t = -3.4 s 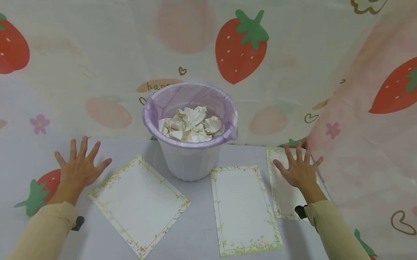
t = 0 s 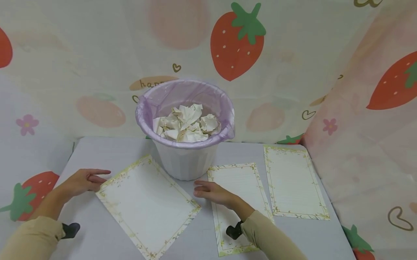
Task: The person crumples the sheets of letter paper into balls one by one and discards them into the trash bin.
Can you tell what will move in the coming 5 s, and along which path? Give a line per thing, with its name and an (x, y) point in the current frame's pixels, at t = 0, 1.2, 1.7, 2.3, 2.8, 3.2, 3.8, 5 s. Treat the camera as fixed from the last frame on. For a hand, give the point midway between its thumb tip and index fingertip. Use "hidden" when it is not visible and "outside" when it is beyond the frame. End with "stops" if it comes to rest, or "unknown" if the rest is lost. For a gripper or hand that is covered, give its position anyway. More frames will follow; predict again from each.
white letter paper with floral border: (149, 206) (149, 204) (155, 207) (177, 208) (199, 208) (214, 208) (217, 200) (223, 209)
left hand: (111, 177) (109, 180) (117, 177) (132, 178) (151, 178) (162, 180) (179, 183) (184, 181)
right hand: (193, 183) (180, 183) (180, 186) (201, 184) (221, 184) (234, 183) (243, 181) (244, 177)

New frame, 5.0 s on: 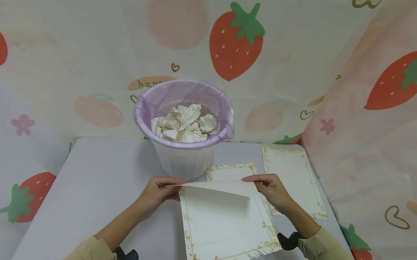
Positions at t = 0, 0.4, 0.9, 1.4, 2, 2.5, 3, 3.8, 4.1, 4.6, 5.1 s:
white letter paper with floral border: (222, 209) (220, 209) (220, 210) (219, 212) (215, 211) (213, 211) (212, 210) (212, 208) (211, 206) (214, 203) (219, 202)
left hand: (183, 182) (180, 178) (183, 181) (187, 185) (186, 186) (184, 184) (187, 182) (195, 182) (196, 182) (202, 181) (207, 185)
right hand: (243, 177) (243, 178) (241, 179) (242, 181) (238, 184) (235, 180) (229, 181) (213, 183) (214, 182) (216, 179) (215, 175)

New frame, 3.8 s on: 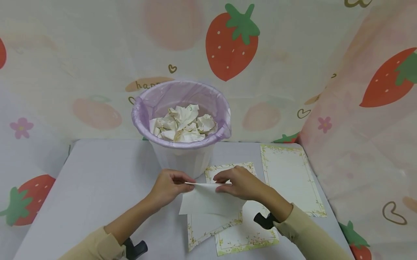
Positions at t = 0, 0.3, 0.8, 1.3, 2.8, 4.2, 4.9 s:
white letter paper with floral border: (210, 207) (210, 206) (213, 202) (217, 201) (203, 192) (198, 202) (195, 206)
left hand: (194, 182) (195, 182) (200, 180) (206, 184) (204, 178) (200, 186) (196, 183)
right hand: (212, 182) (212, 181) (214, 179) (214, 175) (210, 174) (208, 173) (209, 185)

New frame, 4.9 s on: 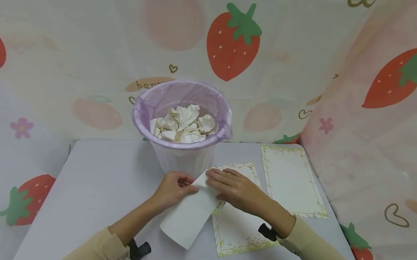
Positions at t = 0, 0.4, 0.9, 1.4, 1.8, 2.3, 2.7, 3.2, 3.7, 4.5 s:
white letter paper with floral border: (195, 207) (195, 209) (196, 209) (197, 209) (202, 206) (205, 203) (207, 203) (209, 201) stops
left hand: (196, 183) (200, 186) (202, 187) (204, 187) (206, 188) (210, 184) (211, 184) (205, 178) (201, 180) (205, 179)

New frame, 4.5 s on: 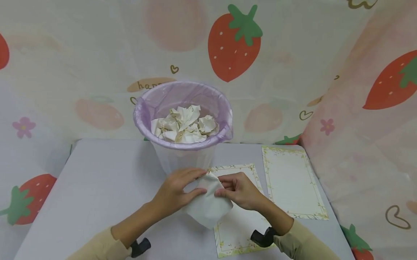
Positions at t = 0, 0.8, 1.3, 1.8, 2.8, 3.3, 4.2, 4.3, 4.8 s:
white letter paper with floral border: (208, 200) (212, 198) (211, 199) (211, 200) (214, 208) (214, 206) (212, 199) (212, 199) (210, 195)
left hand: (205, 180) (206, 190) (203, 184) (201, 184) (197, 194) (200, 189) (203, 185) (204, 187) (206, 184)
right hand: (210, 185) (210, 185) (207, 188) (208, 188) (208, 194) (207, 194) (206, 191) (205, 192) (205, 186)

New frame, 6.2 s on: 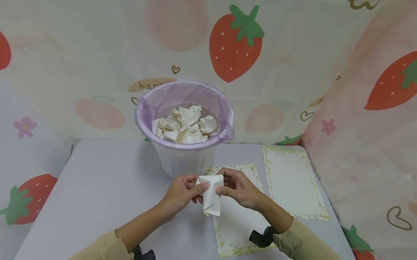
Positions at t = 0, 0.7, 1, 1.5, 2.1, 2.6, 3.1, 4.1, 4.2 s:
left hand: (206, 181) (210, 189) (211, 187) (208, 188) (209, 184) (208, 185) (204, 184) (209, 183) (209, 183)

